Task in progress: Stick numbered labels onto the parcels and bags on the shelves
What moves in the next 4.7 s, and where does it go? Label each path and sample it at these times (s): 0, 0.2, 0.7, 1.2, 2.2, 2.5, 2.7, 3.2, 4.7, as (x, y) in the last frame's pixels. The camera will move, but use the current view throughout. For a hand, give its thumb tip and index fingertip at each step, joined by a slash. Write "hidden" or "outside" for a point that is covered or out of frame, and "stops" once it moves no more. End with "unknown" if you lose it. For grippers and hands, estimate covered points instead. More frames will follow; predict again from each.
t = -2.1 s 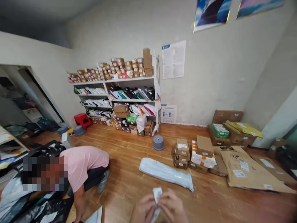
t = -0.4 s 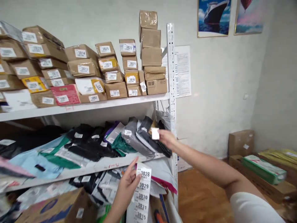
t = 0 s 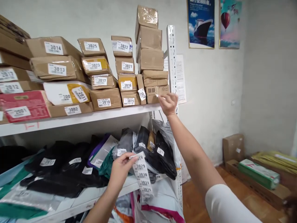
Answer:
strip of numbered labels: (143, 177) (136, 150) (134, 130) (151, 124) (153, 117) (154, 115) (154, 120) (156, 106) (147, 104)
label 3028: (139, 157) (135, 133) (145, 112) (154, 80) stops
label 3029: (141, 167) (138, 142) (145, 122) (156, 106) (156, 105) (156, 105) (157, 107) (153, 91) (154, 64)
label 3030: (142, 175) (135, 149) (136, 127) (152, 112) (154, 110) (154, 110) (155, 111) (154, 97) (144, 88)
label 3031: (144, 183) (136, 156) (134, 132) (152, 120) (153, 118) (153, 117) (154, 119) (155, 105) (146, 97)
label 3015: (146, 191) (137, 162) (131, 137) (151, 128) (152, 124) (152, 123) (153, 126) (157, 114) (146, 105)
left hand: (138, 158)/(135, 157) (134, 132)/(133, 131) (141, 110)/(140, 115) (151, 102)/(151, 106) (152, 106)/(154, 106) (153, 102)/(157, 103) (154, 102)/(156, 101) (155, 96)/(153, 98) (144, 89)/(144, 90)
right hand: (160, 98)/(159, 97) (152, 105)/(151, 101) (144, 112)/(146, 111) (155, 78)/(156, 78) (160, 80)/(166, 70) (159, 98)/(157, 93) (158, 104)/(158, 101) (155, 71)/(155, 72) (147, 88)/(148, 84)

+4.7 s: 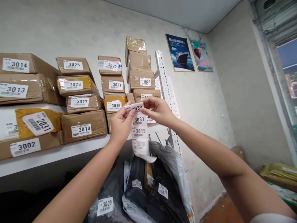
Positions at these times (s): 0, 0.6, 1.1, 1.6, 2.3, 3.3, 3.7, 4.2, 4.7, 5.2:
strip of numbered labels: (140, 130) (145, 120) (135, 120) (131, 122) (135, 124) (127, 125) (131, 134) (128, 136) (127, 137) (131, 155)
label 3030: (136, 108) (143, 63) (144, 54) (142, 60) (143, 63) stops
label 3031: (139, 120) (146, 108) (132, 108) (127, 111) (131, 111) (128, 109) (135, 58) (132, 47) (128, 51) (126, 58)
label 3015: (140, 132) (149, 117) (137, 118) (133, 121) (137, 122) (128, 120) (132, 122) (133, 129) (135, 136) (137, 143)
left hand: (136, 110)/(135, 111) (142, 114)/(139, 117) (128, 116)/(125, 117) (123, 118)/(120, 120) (127, 119)/(124, 121) (126, 106)/(126, 109) (133, 125)/(124, 130) (128, 139)/(118, 141) (127, 140)/(117, 141) (131, 145)/(130, 154)
right hand: (139, 108)/(140, 104) (149, 64)/(149, 65) (145, 66)/(146, 56) (148, 59)/(148, 60) (148, 65)/(147, 54) (130, 108)/(132, 106) (140, 58)/(140, 58) (135, 47)/(139, 45) (129, 49)/(132, 52) (136, 152)/(134, 137)

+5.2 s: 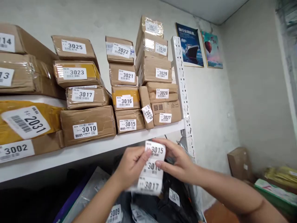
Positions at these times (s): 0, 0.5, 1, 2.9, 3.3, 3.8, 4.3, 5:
strip of numbered labels: (151, 167) outside outside hidden hidden hidden hidden hidden
label 3015: (156, 150) outside outside hidden hidden hidden hidden hidden
left hand: (149, 152)/(148, 164) outside outside unknown
right hand: (157, 163)/(153, 143) outside outside unknown

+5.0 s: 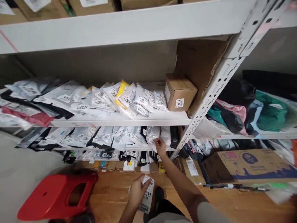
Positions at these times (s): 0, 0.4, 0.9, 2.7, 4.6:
strip of numbered labels: (147, 195) (149, 163) (165, 147) (164, 163) (167, 158)
label 3015: (157, 142) (155, 137) hidden hidden (157, 136)
left hand: (150, 178)/(148, 184) (150, 153)/(148, 158) (164, 136)/(168, 134) (172, 136)/(177, 135) (173, 138)/(180, 140)
right hand: (155, 140)/(155, 142) (153, 138)/(153, 137) (168, 145)/(166, 144) (172, 154)/(170, 153) (174, 147)/(170, 147)

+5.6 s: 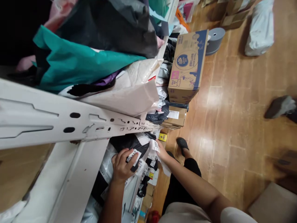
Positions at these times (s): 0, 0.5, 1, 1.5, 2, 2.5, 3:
strip of numbered labels: (158, 154) (151, 154) (150, 154) (150, 153) (155, 163) (151, 165) hidden
black plastic parcel: (132, 149) (131, 147) (133, 146) (134, 145) (130, 148) (139, 143) (131, 143)
left hand: (137, 159)/(138, 154) (136, 161)/(137, 155) (134, 161)/(136, 155) (133, 162)/(136, 156) (132, 162)/(130, 155) (140, 149)/(138, 138) (167, 207)/(164, 192)
right hand: (151, 141)/(149, 140) (146, 137)/(148, 139) (146, 133)/(146, 136) (146, 134)/(146, 133) (153, 144)/(154, 148) (143, 150)/(143, 139) unknown

